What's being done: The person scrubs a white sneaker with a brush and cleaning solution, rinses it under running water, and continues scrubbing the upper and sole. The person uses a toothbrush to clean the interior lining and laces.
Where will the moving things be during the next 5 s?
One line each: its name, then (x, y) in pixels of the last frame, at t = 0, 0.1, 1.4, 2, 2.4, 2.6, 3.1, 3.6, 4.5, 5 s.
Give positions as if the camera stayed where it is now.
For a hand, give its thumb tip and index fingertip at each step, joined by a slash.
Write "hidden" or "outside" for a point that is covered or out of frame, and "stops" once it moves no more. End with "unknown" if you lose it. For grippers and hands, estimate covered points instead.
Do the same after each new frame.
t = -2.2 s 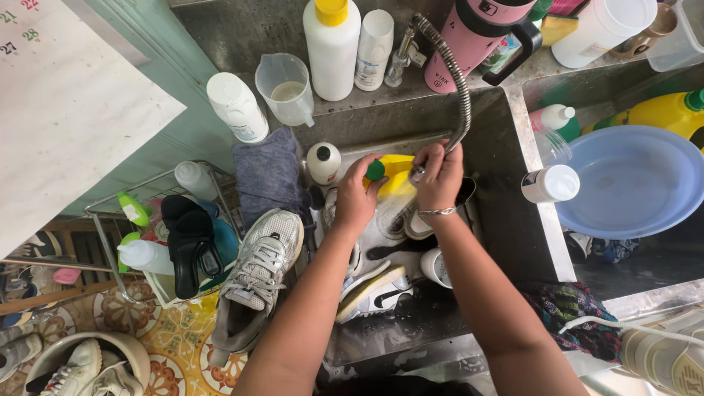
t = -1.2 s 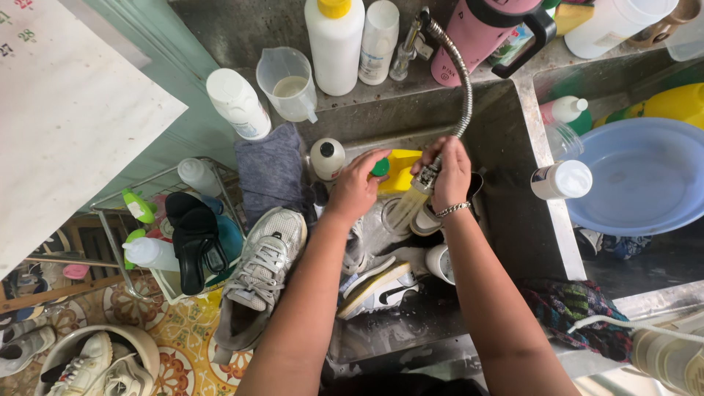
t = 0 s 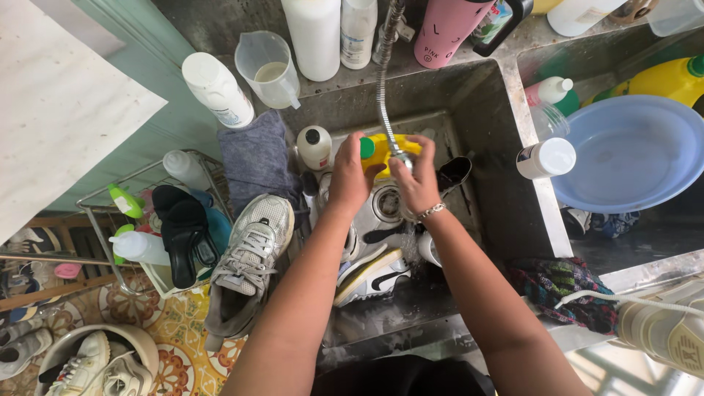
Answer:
yellow detergent jug with green cap: (385, 154) (391, 150) (387, 156) (380, 138) stops
white and silver mesh sneaker: (333, 215) (333, 215) (333, 215) (333, 215) (333, 215) (333, 215) (333, 215) (333, 215) (411, 186) (435, 147)
left hand: (379, 165)/(363, 135) (377, 163)/(363, 135) (369, 175)/(355, 167) (385, 150)/(374, 147) (357, 163)/(368, 166) (355, 184)/(363, 184) (352, 210)/(358, 228) (362, 210)/(362, 228) (343, 200)/(346, 228) (358, 209)/(361, 233)
right hand: (393, 162)/(408, 141) (384, 161)/(398, 145) (404, 169)/(416, 136) (394, 143)/(392, 120) (396, 146)/(399, 113) (401, 173)/(427, 133) (370, 210)/(361, 206) (369, 212)/(366, 200) (424, 203)/(429, 209) (456, 221)/(455, 208)

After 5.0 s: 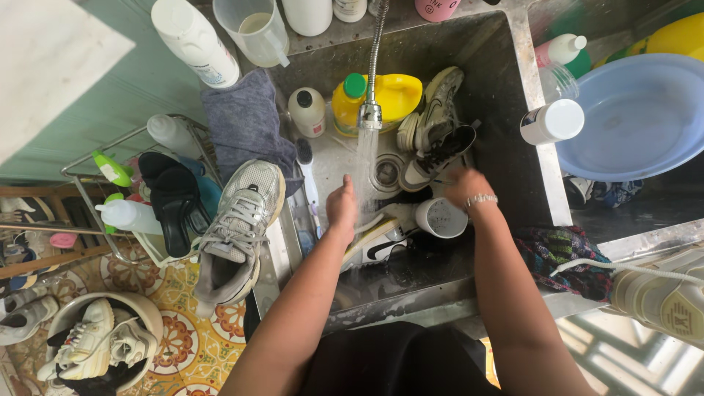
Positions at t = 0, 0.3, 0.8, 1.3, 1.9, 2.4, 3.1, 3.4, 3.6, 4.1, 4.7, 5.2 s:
white and silver mesh sneaker: (241, 229) (241, 229) (241, 229) (241, 229) (241, 229) (239, 226) (245, 215) stops
white plastic cup: (442, 218) (425, 212) (354, 243) (347, 253) (355, 240) (350, 235) (355, 226) (353, 220) (357, 214) (352, 207) (352, 202) (320, 218)
left hand: (347, 176)/(351, 200) (361, 197)/(358, 194) (346, 216)/(331, 205) (345, 216)/(345, 209) (332, 303)/(330, 287) (248, 303)/(230, 289) (255, 287)/(244, 277) (253, 287)/(241, 276) (246, 292)/(241, 279) (256, 285)/(247, 271) (254, 279)/(246, 238) (248, 278)/(247, 246)
right hand: (448, 187)/(447, 174) (441, 194)/(444, 197) (371, 217)/(368, 222) (357, 242)/(362, 211) (341, 227)/(356, 194) (343, 221)/(369, 190) (344, 226)/(371, 189) (342, 224)/(368, 189) (343, 221)/(374, 185) (341, 223)/(368, 186) (340, 223)/(364, 183) (334, 240)/(332, 195)

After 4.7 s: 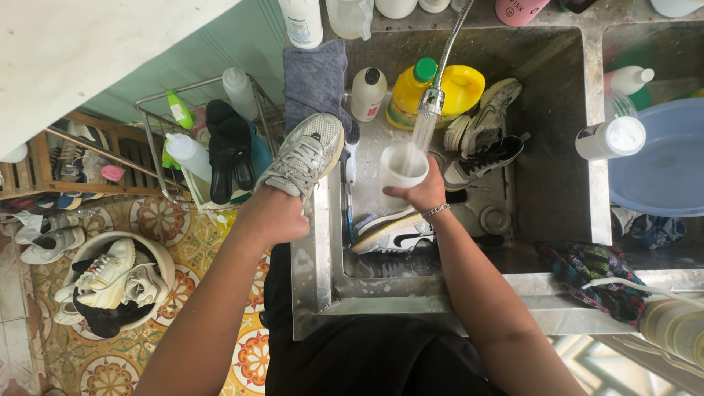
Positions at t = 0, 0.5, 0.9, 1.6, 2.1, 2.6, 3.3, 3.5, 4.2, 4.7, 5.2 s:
white and silver mesh sneaker: (301, 158) (301, 160) (301, 159) (302, 159) (304, 156) (305, 155) (320, 165) (327, 167) (342, 233) (357, 234) (395, 256)
white plastic cup: (404, 168) (365, 182) (385, 197) stops
white sneaker with black swoosh: (395, 233) (395, 233) (396, 232) (460, 229) stops
white scrub brush: hidden hidden hidden (399, 201) (399, 201) (403, 208) (395, 253) (411, 246) (388, 204) (397, 231) (419, 299)
left hand: (303, 210)/(305, 172) (298, 208)/(302, 181) (307, 203)/(311, 165) (305, 196)/(310, 169) (307, 198)/(308, 178) (309, 195)/(315, 166) (320, 223)/(320, 195) (343, 220)/(328, 187) (346, 263)/(350, 254) (355, 273)/(358, 261) (398, 293)/(383, 277)
right hand: (385, 189)/(415, 159) (371, 209)/(379, 166) (407, 231)/(402, 189) (460, 158)/(455, 149) outside (411, 215)/(414, 198) (408, 251)/(405, 238) (426, 250)/(432, 230) (401, 198)/(401, 194) (393, 206)/(399, 201) (427, 283)/(429, 252)

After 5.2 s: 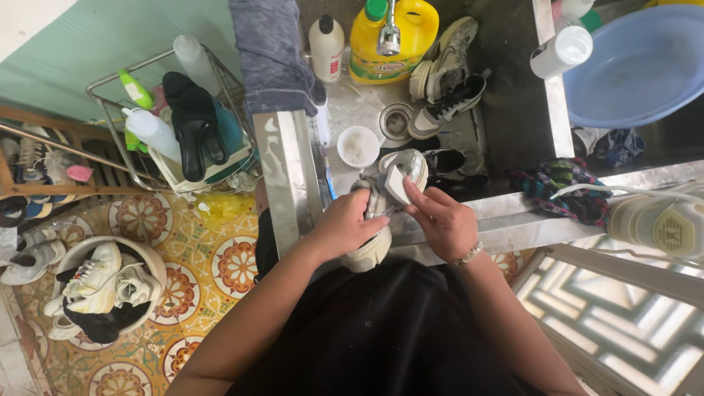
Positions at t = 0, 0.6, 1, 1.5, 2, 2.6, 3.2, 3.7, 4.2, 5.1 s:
white scrub brush: (398, 183) (403, 188) (425, 166) (425, 166) (416, 175) (421, 174) (401, 192) (405, 191) (414, 180) (430, 177)
left hand: (387, 219)/(373, 209) (392, 215)/(384, 197) (395, 218)/(378, 208) (394, 221)/(376, 210) (397, 221)/(395, 197) (394, 223)/(386, 203) (400, 223)/(403, 200) (400, 225)/(402, 199) (393, 217)/(395, 187) (394, 217)/(394, 184)
right hand: (414, 208)/(412, 176) (415, 209)/(410, 187) (416, 207)/(414, 180) (414, 207)/(412, 183) (411, 207)/(409, 180) (416, 211)/(414, 186) (415, 214)/(411, 189) (414, 212)/(410, 188) (413, 213)/(412, 184) (431, 207)/(429, 184)

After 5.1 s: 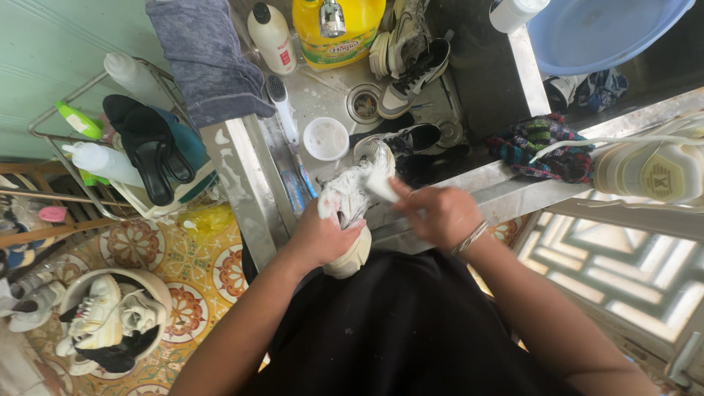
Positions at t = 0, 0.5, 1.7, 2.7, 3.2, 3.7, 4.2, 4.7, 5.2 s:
white and silver mesh sneaker: (352, 200) (351, 201) (343, 205) (351, 208) (348, 212) (347, 214) (290, 213) (255, 223) (285, 224)
white scrub brush: (381, 184) (375, 193) (377, 188) (347, 210) (357, 199) (372, 188) (371, 125) (359, 141) (346, 157)
left hand: (365, 220)/(358, 184) (362, 220)/(359, 185) (350, 227)/(348, 198) (359, 237)/(357, 206) (359, 238)/(354, 214) (361, 237)/(356, 208) (296, 270)/(290, 263) (257, 248)/(247, 240) (302, 252)/(300, 240)
right hand: (402, 200)/(395, 176) (406, 201)/(399, 185) (394, 204)/(386, 178) (373, 219)/(359, 193) (377, 218)/(363, 193) (380, 215)/(369, 190) (389, 147)/(380, 125) (326, 143)/(329, 140) (360, 175)/(348, 181)

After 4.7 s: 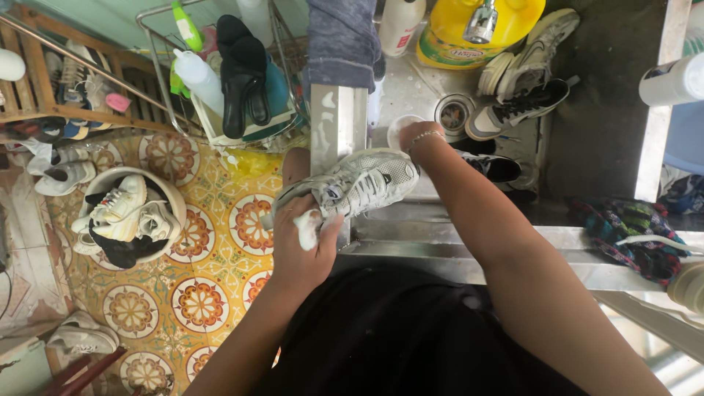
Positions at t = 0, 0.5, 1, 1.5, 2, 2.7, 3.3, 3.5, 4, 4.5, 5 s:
white and silver mesh sneaker: (350, 190) (379, 204) (378, 219) (377, 218) (406, 205) (419, 206) (422, 183) (426, 182) (425, 180) (419, 184) (415, 185)
white scrub brush: (462, 154) (445, 164) (449, 179) (475, 184) (433, 224) (465, 205) (452, 205) (437, 217) (428, 211) (444, 202) (457, 192)
left hand: (342, 215)/(335, 203) (386, 236)/(385, 224) (361, 208)/(388, 206) (383, 211)/(398, 204) (425, 242)/(435, 227) (419, 243)/(438, 203) (420, 197)/(428, 175) (425, 198)/(432, 173) (425, 191)/(433, 174) (419, 198)/(426, 168) (422, 193)/(430, 173)
right hand: (409, 142)/(410, 140) (453, 187)/(434, 187) (429, 212)/(438, 186) (472, 209)/(485, 173) (452, 245)/(441, 217) (470, 227)/(471, 203) (454, 232)/(457, 204) (456, 236)/(453, 207) (449, 234)/(452, 205) (460, 225)/(455, 200) (462, 219)/(462, 194)

